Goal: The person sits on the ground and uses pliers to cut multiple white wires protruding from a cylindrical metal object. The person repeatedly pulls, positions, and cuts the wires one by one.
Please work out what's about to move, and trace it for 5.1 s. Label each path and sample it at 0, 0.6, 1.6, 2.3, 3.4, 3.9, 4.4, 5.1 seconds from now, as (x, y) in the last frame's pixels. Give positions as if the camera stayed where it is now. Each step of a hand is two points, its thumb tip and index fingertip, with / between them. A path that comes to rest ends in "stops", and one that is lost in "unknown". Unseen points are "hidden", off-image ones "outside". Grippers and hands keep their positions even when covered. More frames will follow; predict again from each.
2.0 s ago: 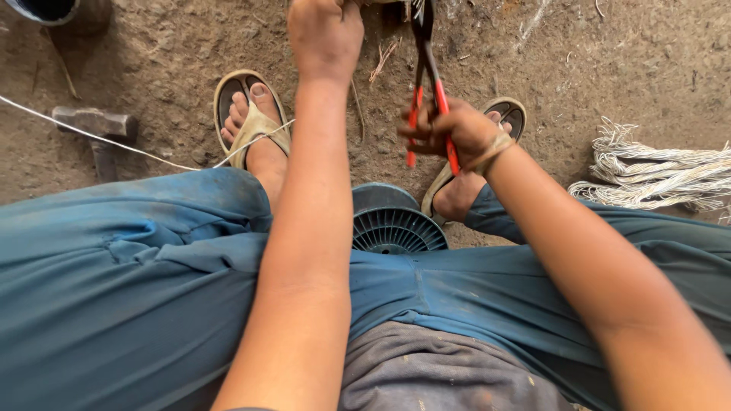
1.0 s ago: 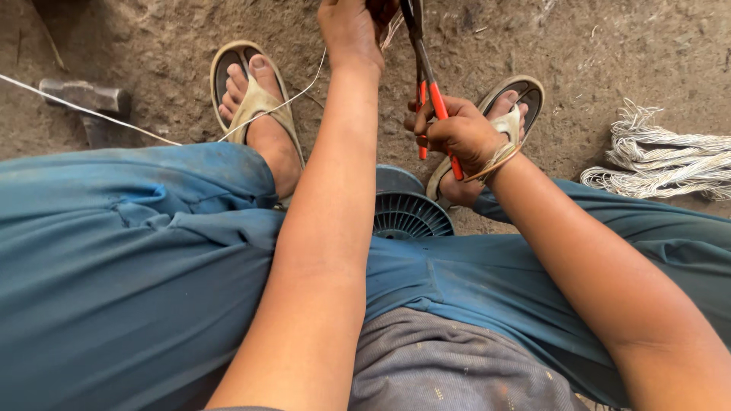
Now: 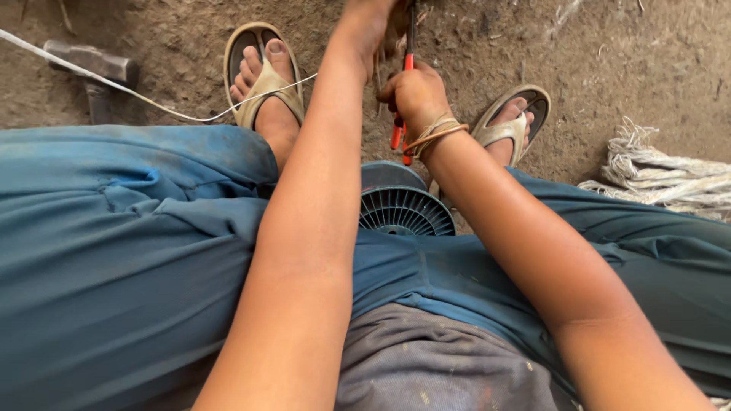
red-handled cutting pliers: (408, 59) (402, 67) (402, 65) (418, 62) (424, 64) (432, 37) (434, 37) (432, 49)
left hand: outside/(406, 5) (430, 44)/(410, 48) (403, 24)/(385, 21) outside unknown
right hand: (386, 86)/(387, 80) (369, 108)/(389, 90) (397, 120)/(398, 101) (412, 114)/(410, 94) (416, 111)/(423, 86) (425, 90)/(429, 80) (420, 88)/(407, 66) (415, 80)/(397, 53)

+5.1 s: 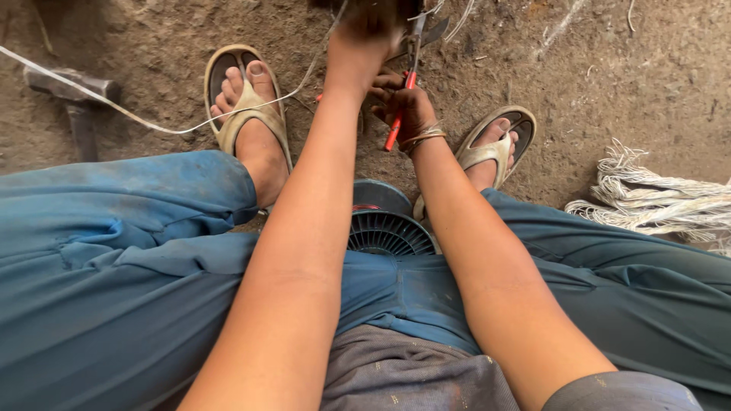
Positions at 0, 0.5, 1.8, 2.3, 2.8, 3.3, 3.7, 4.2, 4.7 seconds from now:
red-handled cutting pliers: (409, 73) (391, 83) (389, 85) (394, 71) (390, 61) (392, 77) (382, 77) (382, 78) (385, 97)
left hand: (385, 39)/(385, 28) (367, 110)/(373, 91) (388, 93)/(390, 73) (394, 81)/(395, 65) (367, 60)/(401, 75) (401, 58)/(394, 84) (418, 75)/(382, 77) (406, 83)/(389, 85) (359, 38)/(359, 40)
right hand: (394, 103)/(376, 77) (391, 132)/(377, 118) (381, 116)/(369, 91) (382, 98)/(375, 91) (387, 62)/(399, 70) (374, 121)/(377, 109) (367, 129)/(368, 105) (360, 117)/(368, 105) (375, 148)/(376, 133)

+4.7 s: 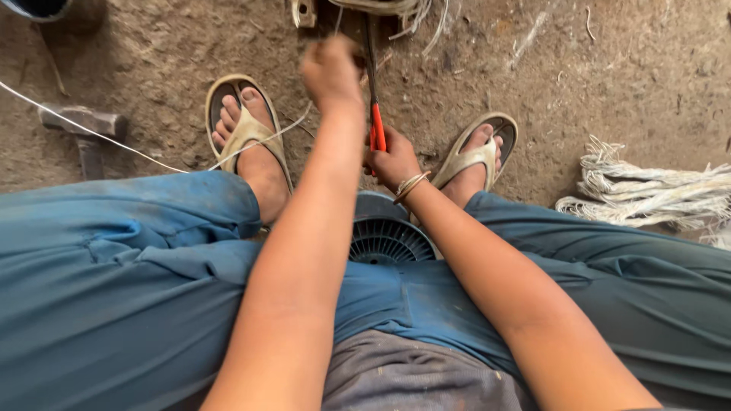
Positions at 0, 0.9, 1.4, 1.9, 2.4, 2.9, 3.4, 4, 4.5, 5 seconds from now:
red-handled cutting pliers: (375, 103) (391, 91) (397, 96) (384, 107) (384, 107) (383, 103) (382, 91) (381, 84) (385, 104) (397, 109)
left hand: (349, 44)/(348, 47) (346, 7)/outside (356, 6)/(355, 0) (349, 39)/(360, 52) (373, 69)/(392, 99) (393, 72)/(392, 86) (421, 75)/(383, 79) (404, 61)/(378, 82) outside/(339, 12) outside/(330, 7)
right hand: (367, 152)/(367, 138) (384, 131)/(367, 122) (384, 145)/(377, 133) (377, 158)/(371, 150) (375, 156)/(370, 148) (373, 131)/(370, 117) (350, 133)/(380, 110) (362, 134)/(367, 125) (381, 150)/(379, 140) (389, 150)/(387, 127)

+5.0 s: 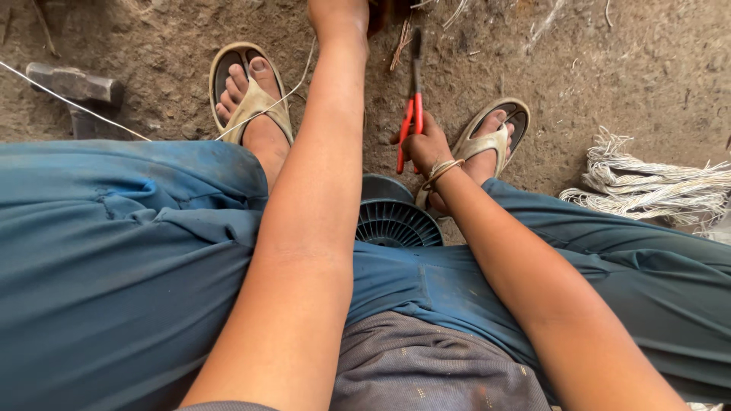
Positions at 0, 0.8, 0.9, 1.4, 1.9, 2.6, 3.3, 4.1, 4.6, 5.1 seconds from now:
red-handled cutting pliers: (415, 98) (398, 119) (400, 124) (381, 102) (397, 99) (414, 103) (399, 96) (395, 87) (389, 94) (387, 84)
left hand: outside outside outside outside outside outside outside (410, 39)/(415, 49) (414, 62)/(396, 75) (408, 78)/(385, 82)
right hand: (404, 139)/(403, 116) (385, 139)/(380, 125) (382, 130)/(380, 121) (383, 132)/(375, 124) (400, 149)/(389, 134) (415, 160)/(405, 147) (390, 144)/(385, 137) (381, 115)/(375, 111) (364, 133)/(387, 112) (356, 124)/(364, 117)

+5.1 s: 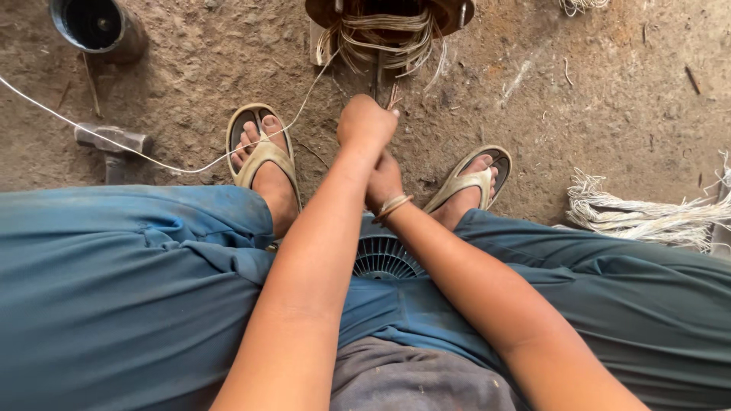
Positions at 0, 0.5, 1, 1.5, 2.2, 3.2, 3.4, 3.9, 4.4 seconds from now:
red-handled cutting pliers: (377, 120) (374, 134) (400, 139) (404, 125) (388, 126) (392, 127) (393, 124) (380, 140) (375, 134)
left hand: (396, 115)/(375, 118) (336, 54)/(341, 68) (336, 20)/(345, 17) (344, 21)/(353, 26) (360, 26)/(358, 34) (354, 29)/(355, 38) (358, 28)/(359, 37) (352, 61)/(352, 62) (349, 58)/(346, 62)
right hand: (350, 157)/(358, 150) (372, 180)/(370, 169) (395, 181)/(401, 167) (395, 166)/(389, 149) (388, 190)/(375, 170) (390, 180)/(382, 174) (390, 177)/(382, 171) (375, 179)/(387, 147) (370, 174)/(369, 158)

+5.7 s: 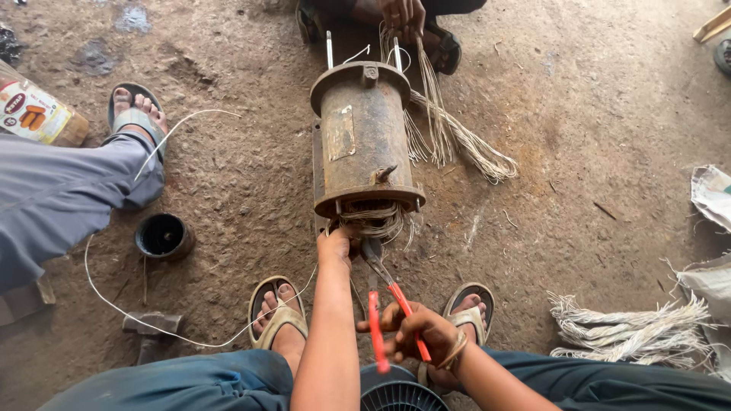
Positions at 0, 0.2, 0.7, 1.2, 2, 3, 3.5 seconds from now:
red-handled cutting pliers: (383, 285) (383, 290) (393, 280) (391, 264) (374, 254) stops
left hand: (354, 225)/(351, 218) (357, 227)/(355, 221) (360, 214)/(357, 209) (367, 213)/(363, 209) (364, 204)/(361, 201) (395, 263)/(379, 258) (393, 257)/(375, 258)
right hand: (407, 331)/(391, 321) (407, 343)/(391, 326) (399, 324)/(385, 311) (390, 305)/(380, 295) (365, 289)/(360, 283) (353, 295)/(359, 285) (356, 295)/(362, 287)

